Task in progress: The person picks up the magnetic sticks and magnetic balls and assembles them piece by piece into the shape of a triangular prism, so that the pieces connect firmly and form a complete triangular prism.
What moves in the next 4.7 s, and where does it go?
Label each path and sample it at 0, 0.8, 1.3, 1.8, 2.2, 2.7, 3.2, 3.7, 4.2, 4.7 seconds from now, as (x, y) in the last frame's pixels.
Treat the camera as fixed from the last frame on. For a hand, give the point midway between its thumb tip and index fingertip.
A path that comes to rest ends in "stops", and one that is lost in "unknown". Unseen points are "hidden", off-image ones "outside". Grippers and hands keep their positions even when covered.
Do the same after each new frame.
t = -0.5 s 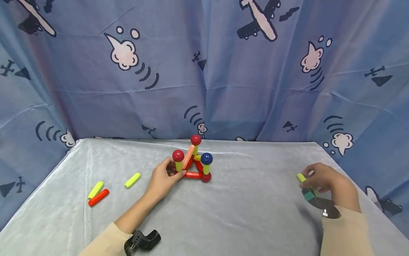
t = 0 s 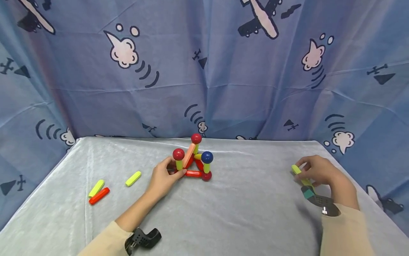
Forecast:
long lime magnetic stick: (301, 175) (254, 155) (219, 142) (190, 151) (193, 161) (194, 163) (194, 164) (193, 166) (195, 164) (201, 164)
left hand: (190, 168) (184, 150) (187, 152) (187, 152) (185, 151) (186, 152) (189, 153) (188, 153) (189, 154) (195, 167)
right hand: (302, 173) (255, 152) (220, 138) (191, 147) (194, 160) (196, 158) (208, 166) (206, 167) (207, 171) (214, 171)

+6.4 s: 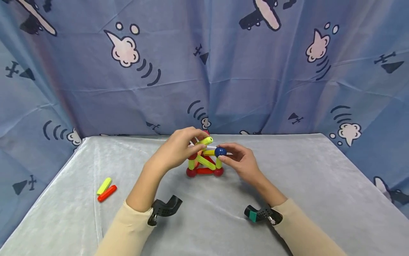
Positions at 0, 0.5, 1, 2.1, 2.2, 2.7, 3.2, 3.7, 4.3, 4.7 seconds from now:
long lime magnetic stick: (207, 163) (208, 164) (207, 164) (206, 164) (206, 163) (207, 162) (211, 159) (216, 159) (209, 151) (209, 151)
short lime magnetic stick: (204, 142) (208, 152) (208, 152) (206, 153) (206, 153) (207, 152) (212, 149) (214, 150) (212, 141) (212, 141)
left hand: (213, 144) (218, 154) (217, 155) (209, 152) (203, 151) (149, 167) (189, 150) (207, 148) (197, 159) (157, 166)
right hand: (226, 152) (226, 151) (227, 151) (225, 151) (225, 151) (225, 148) (220, 151) (216, 155) (222, 151) (221, 149)

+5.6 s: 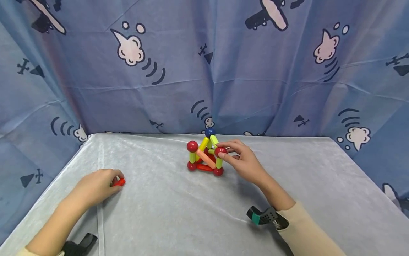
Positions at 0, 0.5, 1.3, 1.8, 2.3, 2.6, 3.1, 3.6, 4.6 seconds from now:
magnetic stick and ball prism frame: (206, 154) (207, 154) (206, 155) (207, 154) (207, 154) (207, 154) (207, 154) (207, 154) (217, 155)
red magnetic stick: (118, 184) (168, 158) (202, 145) (206, 149) (207, 150) (207, 150) (206, 149) (207, 149) (221, 150)
left hand: (132, 184) (179, 158) (214, 147) (217, 150) (218, 151) (218, 151) (214, 149) (164, 158) (123, 183)
right hand: (223, 150) (223, 150) (223, 151) (224, 150) (223, 149) (224, 149) (224, 149) (224, 149) (233, 142)

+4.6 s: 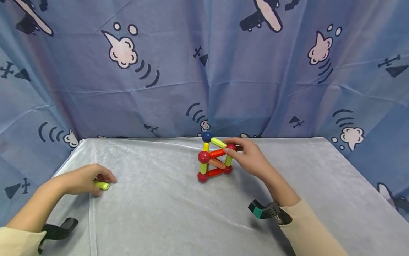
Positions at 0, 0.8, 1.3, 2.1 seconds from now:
short lime magnetic stick: (219, 143) (208, 137) (205, 136) (205, 137)
red magnetic stick: (217, 154) (218, 143) (216, 143) (215, 143)
short lime magnetic stick: (102, 186) (166, 155) (188, 143) (203, 147)
left hand: (117, 189) (178, 156) (200, 143) (214, 149)
right hand: (230, 145) (221, 130) (216, 145) (218, 151)

